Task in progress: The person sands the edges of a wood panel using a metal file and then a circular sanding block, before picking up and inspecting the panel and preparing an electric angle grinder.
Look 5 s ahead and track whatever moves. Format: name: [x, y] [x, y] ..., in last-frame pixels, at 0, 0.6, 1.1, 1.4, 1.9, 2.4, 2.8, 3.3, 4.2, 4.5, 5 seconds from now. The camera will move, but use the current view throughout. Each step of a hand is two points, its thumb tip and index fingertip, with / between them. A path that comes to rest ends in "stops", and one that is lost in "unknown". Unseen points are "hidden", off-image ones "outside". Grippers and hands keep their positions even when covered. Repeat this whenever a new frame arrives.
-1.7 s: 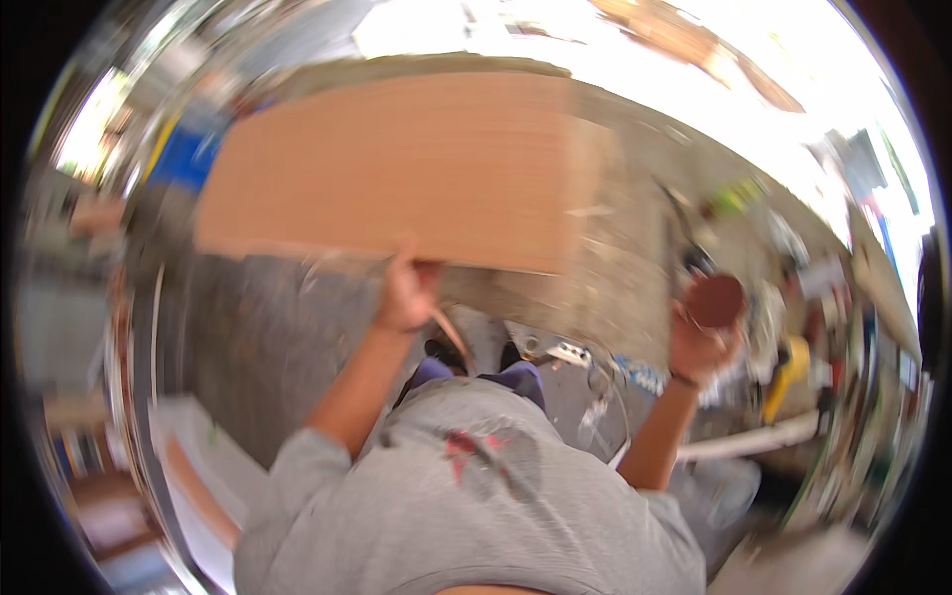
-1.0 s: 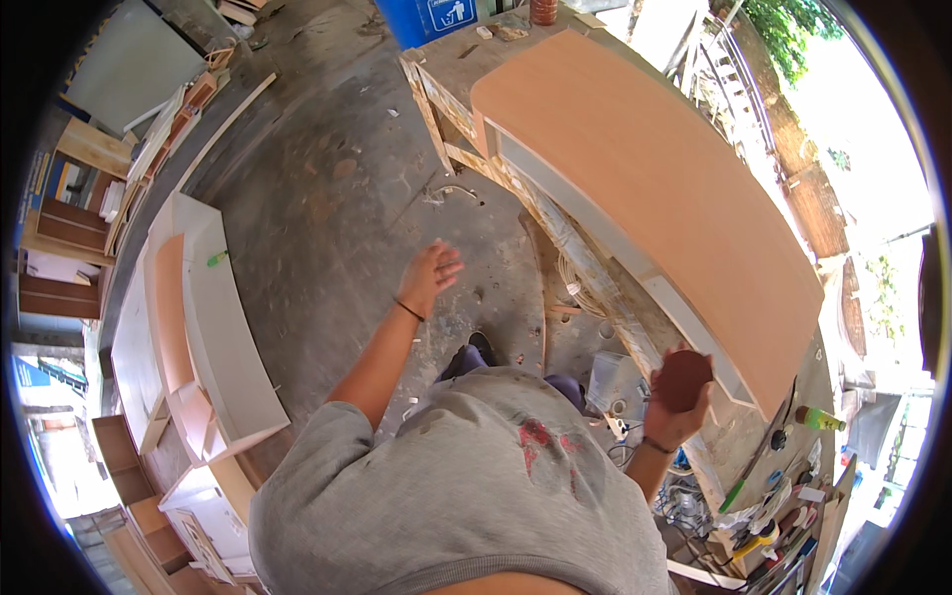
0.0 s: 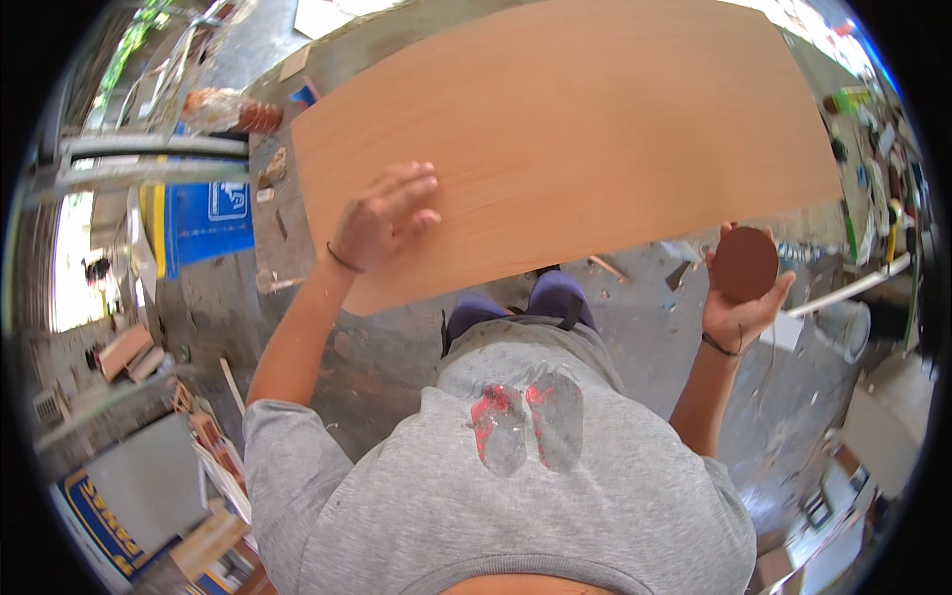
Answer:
round sanding block: [744, 263] [530, 329] [438, 300] [461, 301] [466, 300] [431, 307] [440, 295] [425, 302] [423, 304] [450, 302] [442, 300]
left hand: [434, 221]/[434, 191] [489, 115]/[494, 66] [496, 115]/[509, 62] [497, 116]/[501, 67] [504, 112]/[509, 64] [500, 107]/[505, 60] [497, 101]/[502, 58] [498, 106]/[503, 67] [494, 104]/[498, 60] [494, 108]/[505, 57] [488, 113]/[494, 64]
right hand: [794, 274]/[762, 226] [556, 358]/[567, 324] [445, 314]/[478, 293] [462, 311]/[491, 289] [457, 312]/[488, 298] [433, 310]/[459, 297] [436, 299]/[465, 289] [415, 304]/[448, 290] [408, 318]/[438, 301] [446, 312]/[476, 300] [445, 308]/[469, 288]

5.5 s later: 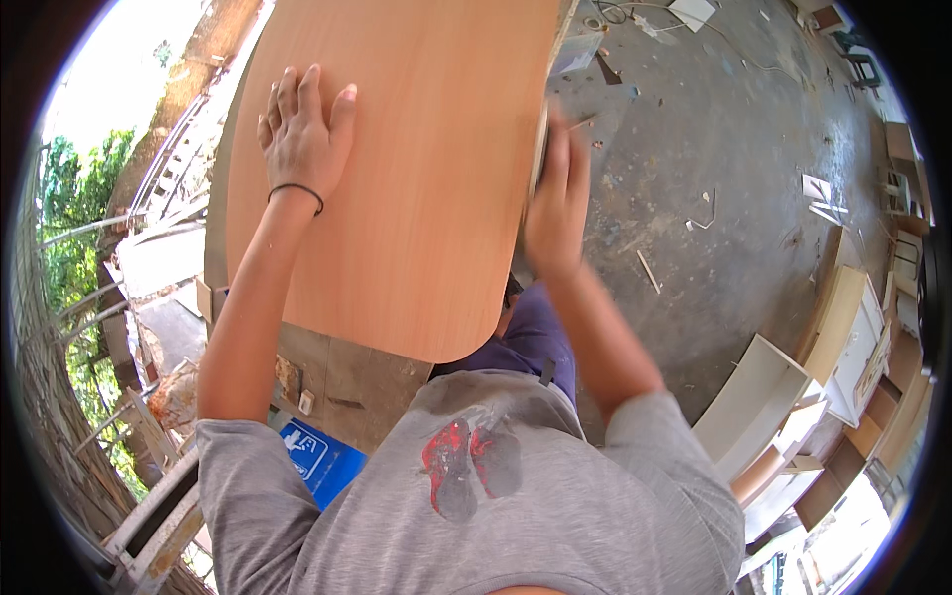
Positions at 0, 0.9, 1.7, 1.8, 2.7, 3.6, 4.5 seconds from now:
round sanding block: [540, 155] [561, 9] [577, 5] [550, 90] [555, 102] outside outside
right hand: [554, 133]/[545, 99] outside [595, 3]/outside [563, 60]/[549, 47] [538, 71]/[545, 52] outside outside

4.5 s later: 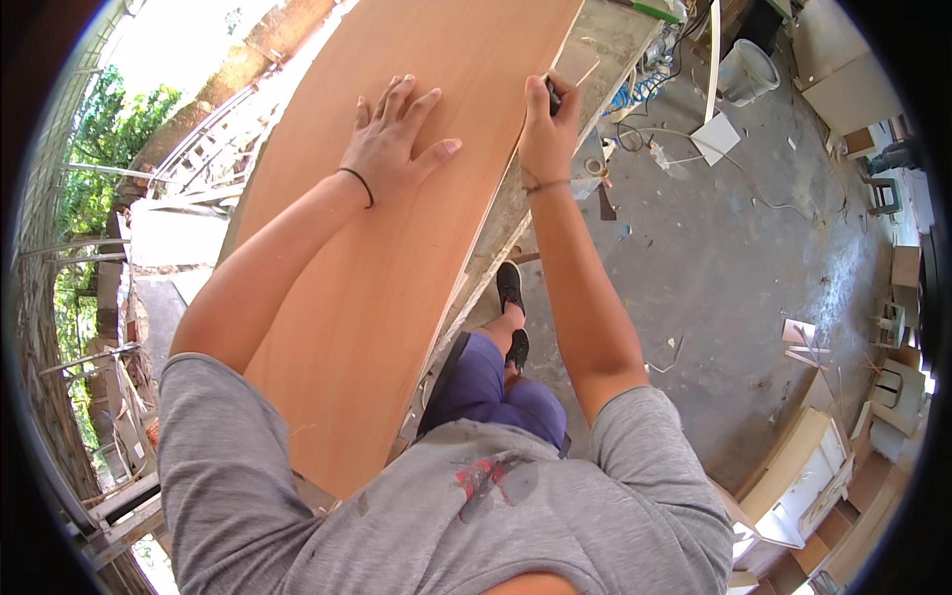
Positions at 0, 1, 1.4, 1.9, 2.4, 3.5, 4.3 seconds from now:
round sanding block: [549, 97] [589, 43] [589, 32] [579, 74] [590, 2] [599, 7] [579, 76]
right hand: [528, 100]/[537, 95] [591, 22]/[590, 19] [594, 19]/[591, 21] [579, 34]/[583, 33] [564, 6]/[572, 6] [582, 14]/[581, 15] [583, 40]/[583, 40]

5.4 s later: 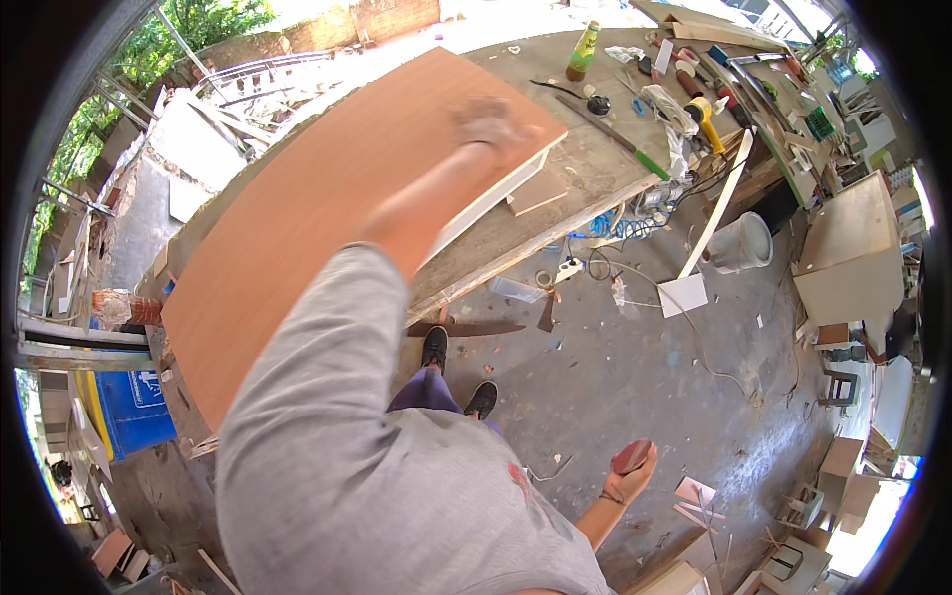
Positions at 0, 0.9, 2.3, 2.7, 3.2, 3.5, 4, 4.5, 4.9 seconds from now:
round sanding block: [631, 457] [634, 352] [478, 354] [216, 427] [216, 416] [222, 407] [180, 309] [171, 296] [170, 288]
left hand: [528, 131]/[497, 117] [446, 299]/[431, 277] [255, 402]/[238, 381] [232, 445]/[219, 417] [221, 422]/[209, 403] [231, 405]/[206, 391] [186, 306]/[177, 310] [177, 292]/[171, 297] [179, 286]/[168, 289]
right hand: [654, 444]/[647, 437] [643, 336]/[639, 326] [479, 344]/[473, 309] [231, 441]/[196, 427] [195, 405]/[169, 384] [217, 259]/[209, 240] stops

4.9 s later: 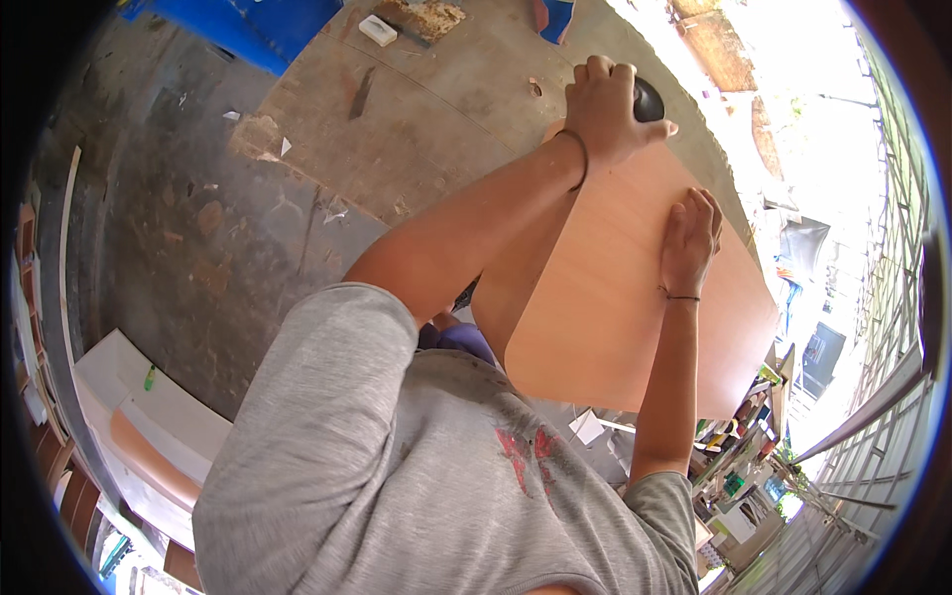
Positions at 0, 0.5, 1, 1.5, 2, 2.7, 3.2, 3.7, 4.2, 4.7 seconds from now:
round sanding block: [640, 103] [635, 125] [606, 181] [601, 195] [633, 120] [582, 239] [550, 298] [523, 337] [532, 346] [551, 301]
left hand: [661, 149]/[627, 85] [650, 172]/[623, 99] [634, 202]/[607, 133] [630, 216]/[603, 148] [655, 161]/[623, 92] [613, 255]/[593, 176] [582, 313]/[568, 233] [555, 350]/[537, 279] [563, 354]/[539, 282] [574, 324]/[553, 252]

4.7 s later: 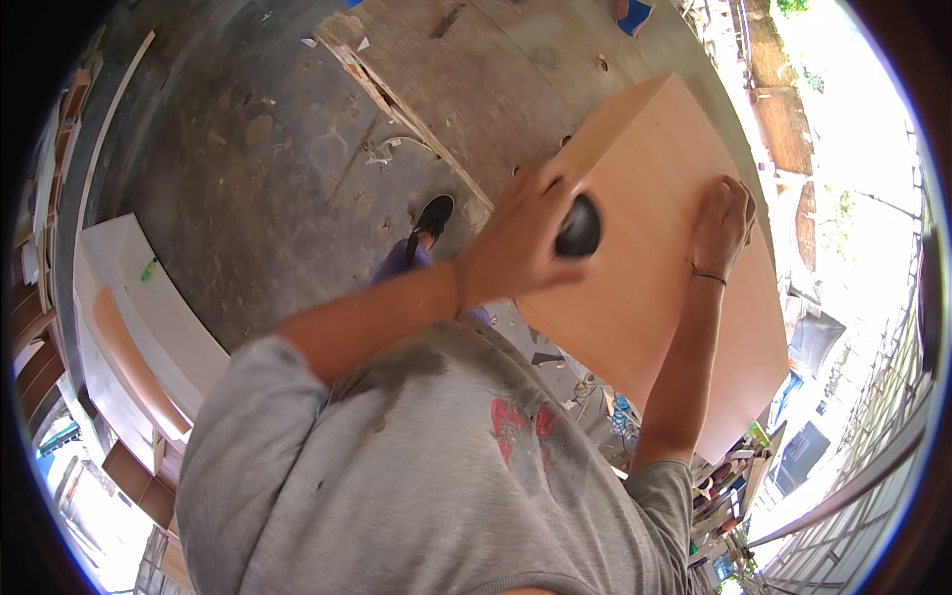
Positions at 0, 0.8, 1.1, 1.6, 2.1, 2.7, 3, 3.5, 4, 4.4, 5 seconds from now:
round sanding block: [574, 226] [536, 271] [635, 144] [649, 122] [660, 103] [558, 227] [663, 109] [669, 88] [684, 80] [690, 82] [532, 277]
left hand: [593, 259]/[584, 175] [566, 300]/[562, 213] [644, 193]/[624, 117] [668, 159]/[643, 92] [684, 130]/[656, 76] [589, 256]/[586, 174] [668, 160]/[650, 93] [679, 136]/[655, 73] [693, 121]/[672, 65] [702, 115]/[680, 65] [541, 315]/[542, 236]
right hand: [723, 185]/[723, 178] [727, 193]/[725, 183] [728, 196]/[725, 181] [725, 197]/[725, 186] [725, 203]/[727, 189] [728, 207]/[729, 192] [727, 191]/[726, 180] [727, 195]/[727, 182] [726, 198]/[727, 186] [729, 195]/[729, 186] [729, 207]/[732, 193]

